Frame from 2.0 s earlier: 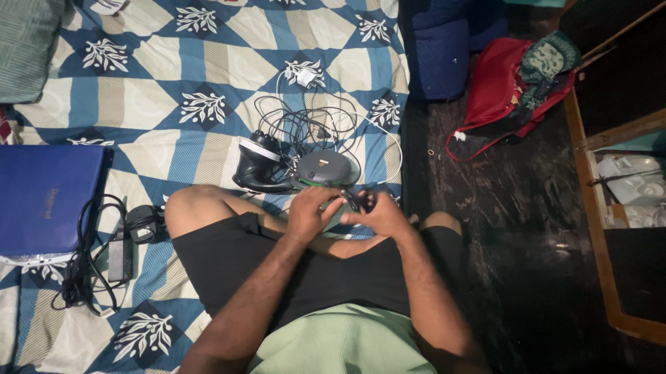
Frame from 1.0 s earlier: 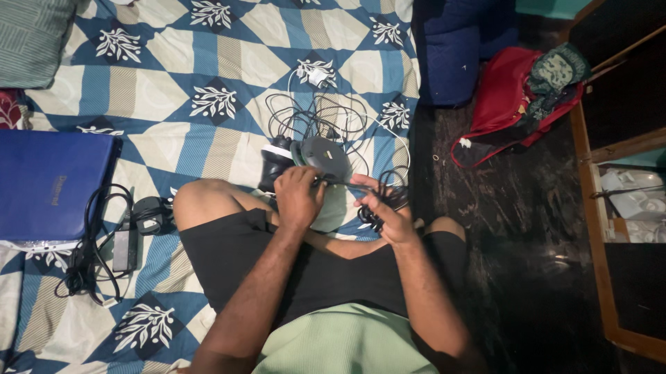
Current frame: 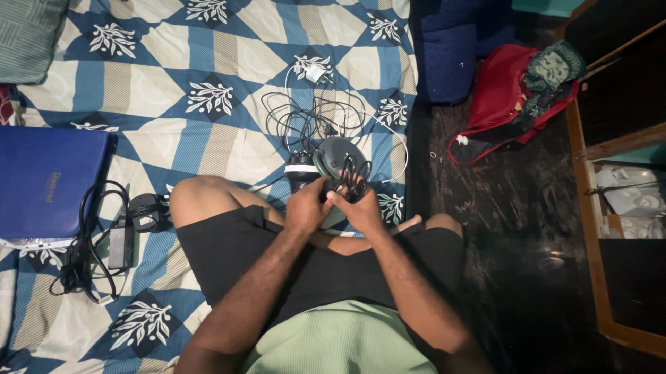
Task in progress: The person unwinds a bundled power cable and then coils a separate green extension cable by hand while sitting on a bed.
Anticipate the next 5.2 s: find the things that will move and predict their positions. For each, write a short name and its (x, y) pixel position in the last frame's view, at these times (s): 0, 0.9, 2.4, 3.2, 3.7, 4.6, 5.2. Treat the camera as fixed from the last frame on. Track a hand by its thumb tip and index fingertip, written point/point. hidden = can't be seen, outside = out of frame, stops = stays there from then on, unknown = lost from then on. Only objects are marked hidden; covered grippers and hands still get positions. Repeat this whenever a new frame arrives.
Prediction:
black corded appliance with white ring: (305, 177) (259, 189) outside stops
green and grey extension cable reel: (339, 157) (339, 157) (339, 157) (339, 157) (339, 157) (298, 171) (316, 173)
left hand: (334, 198)/(327, 176) (181, 235)/(166, 224) (115, 350)/(77, 356) outside (166, 246)/(166, 235) (281, 188)/(277, 191) (292, 193)/(284, 200)
right hand: (330, 196)/(338, 177) (267, 178)/(275, 173) (114, 348)/(19, 327) (237, 208)/(243, 188) (336, 198)/(344, 185) (318, 197)/(339, 170) (327, 206)/(347, 160)

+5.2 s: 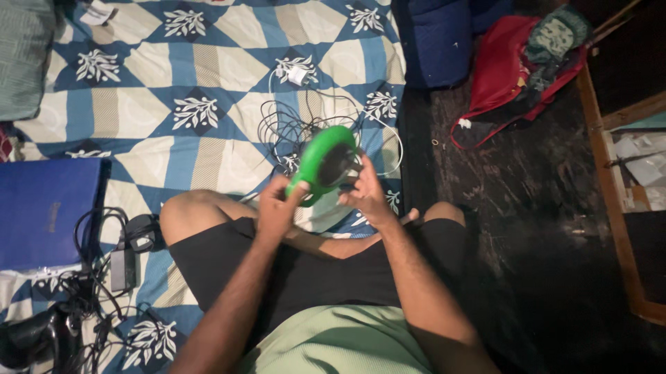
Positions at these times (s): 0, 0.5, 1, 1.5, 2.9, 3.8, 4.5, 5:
green and grey extension cable reel: (326, 163) (284, 125) (234, 79) (335, 176) (337, 175) (335, 174) (347, 176) (337, 169)
white charger with cable: (298, 75) (301, 73) (278, 71) stops
left hand: (306, 187)/(298, 194) (112, 71)/(107, 80) (197, 106)/(194, 111) (316, 180)/(306, 194) (332, 198)/(322, 180) (330, 197)/(313, 198) (332, 207)/(324, 195) (331, 192)/(314, 193)
right hand: (341, 197)/(358, 150) (331, 191)/(341, 164) (345, 182)/(353, 163) (338, 196)/(350, 170) (344, 186)/(347, 179) (339, 185)/(353, 174) (360, 179)/(352, 187) (341, 183)/(352, 168)

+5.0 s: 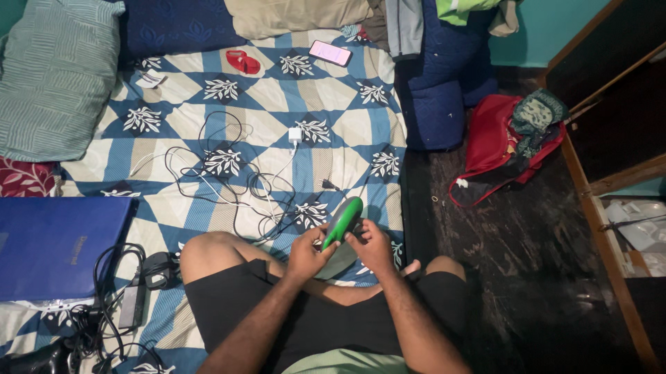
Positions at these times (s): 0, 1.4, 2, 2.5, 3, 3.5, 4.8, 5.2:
green and grey extension cable reel: (343, 221) (347, 221) (358, 231) (343, 219) (340, 220) (349, 227) (345, 224) (350, 227)
left hand: (337, 243)/(321, 244) (338, 244)/(324, 245) (340, 263)/(335, 250) (336, 239)/(322, 241) (332, 237)/(317, 241) (338, 256)/(328, 247) (337, 248)/(323, 245) (332, 252)/(327, 245)
right hand: (346, 235)/(357, 221) (349, 233)/(364, 222) (368, 230)/(359, 243) (349, 232)/(359, 216) (342, 237)/(355, 227) (367, 224)/(350, 233) (352, 229)/(360, 225) (362, 228)/(350, 236)

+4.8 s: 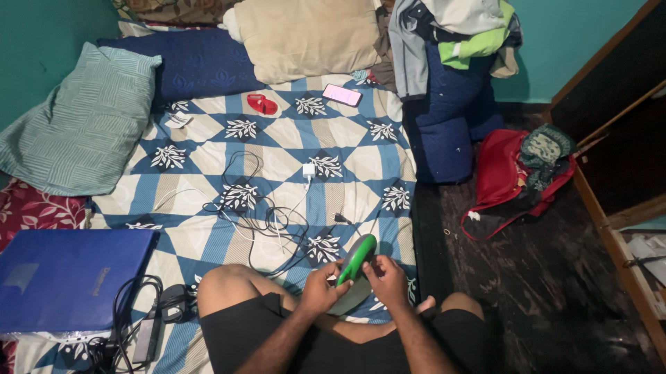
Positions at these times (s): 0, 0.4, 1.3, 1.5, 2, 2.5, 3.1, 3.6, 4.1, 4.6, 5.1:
left hand: (350, 284)/(336, 280) (345, 288)/(340, 280) (343, 273)/(333, 274) (342, 273)/(333, 274) (345, 277)/(334, 277) (344, 287)/(336, 278) (341, 275)/(333, 272) (342, 270)/(332, 270) (347, 277)/(333, 275) (348, 290)/(341, 280) (345, 274)/(333, 276)
right hand: (365, 264)/(373, 261) (375, 264)/(363, 272) (354, 272)/(370, 244) (354, 272)/(369, 248) (357, 273)/(373, 252) (374, 258)/(360, 267) (355, 272)/(369, 250) (354, 275)/(368, 254) (359, 265)/(367, 263) (376, 258)/(365, 268) (357, 269)/(365, 257)

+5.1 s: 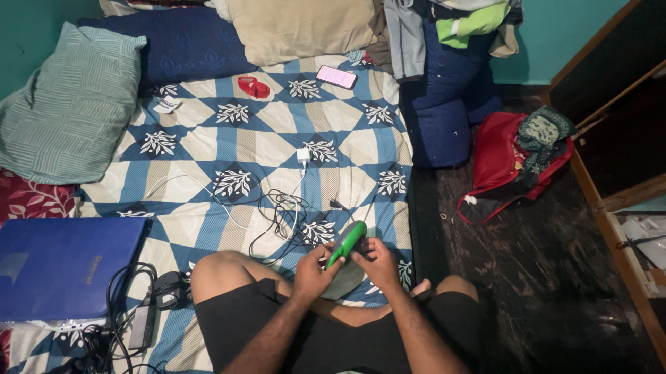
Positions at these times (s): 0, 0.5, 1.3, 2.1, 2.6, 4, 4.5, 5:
green and grey extension cable reel: (348, 242) (350, 244) (363, 246) (347, 241) (349, 242) stops
left hand: (341, 260)/(329, 262) (343, 263)/(329, 264) (343, 277)/(339, 270) (341, 260)/(331, 261) (340, 262)/(330, 264) (341, 267)/(332, 263) stops
right hand: (353, 255)/(361, 243) (355, 254)/(361, 249) (368, 247)/(356, 253) (351, 258)/(361, 243) (352, 257)/(368, 238) (366, 251)/(363, 248) (355, 258)/(365, 247) (359, 255)/(361, 250)

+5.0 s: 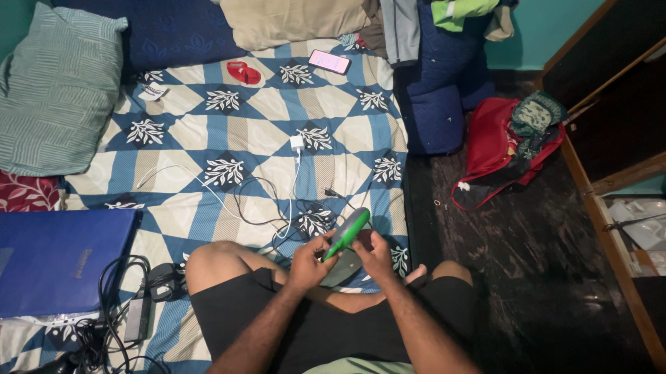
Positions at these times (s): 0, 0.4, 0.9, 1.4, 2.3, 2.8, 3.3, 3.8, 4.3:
green and grey extension cable reel: (348, 232) (368, 235) (350, 228) (347, 231) (367, 235) (350, 233) (351, 235) (356, 235) (356, 233)
left hand: (338, 255)/(327, 253) (341, 270)/(337, 264) (338, 255)/(327, 252) (339, 249)/(327, 251) (345, 267)/(339, 262) (342, 253)/(328, 253) (342, 256)/(328, 255) stops
right hand: (353, 241)/(355, 236) (373, 236)/(363, 243) (362, 235)/(362, 225) (351, 241)/(361, 233) (376, 234)/(360, 233) (355, 243)/(365, 232) (357, 244)/(369, 236) (371, 234)/(358, 243) (371, 237)/(363, 241)

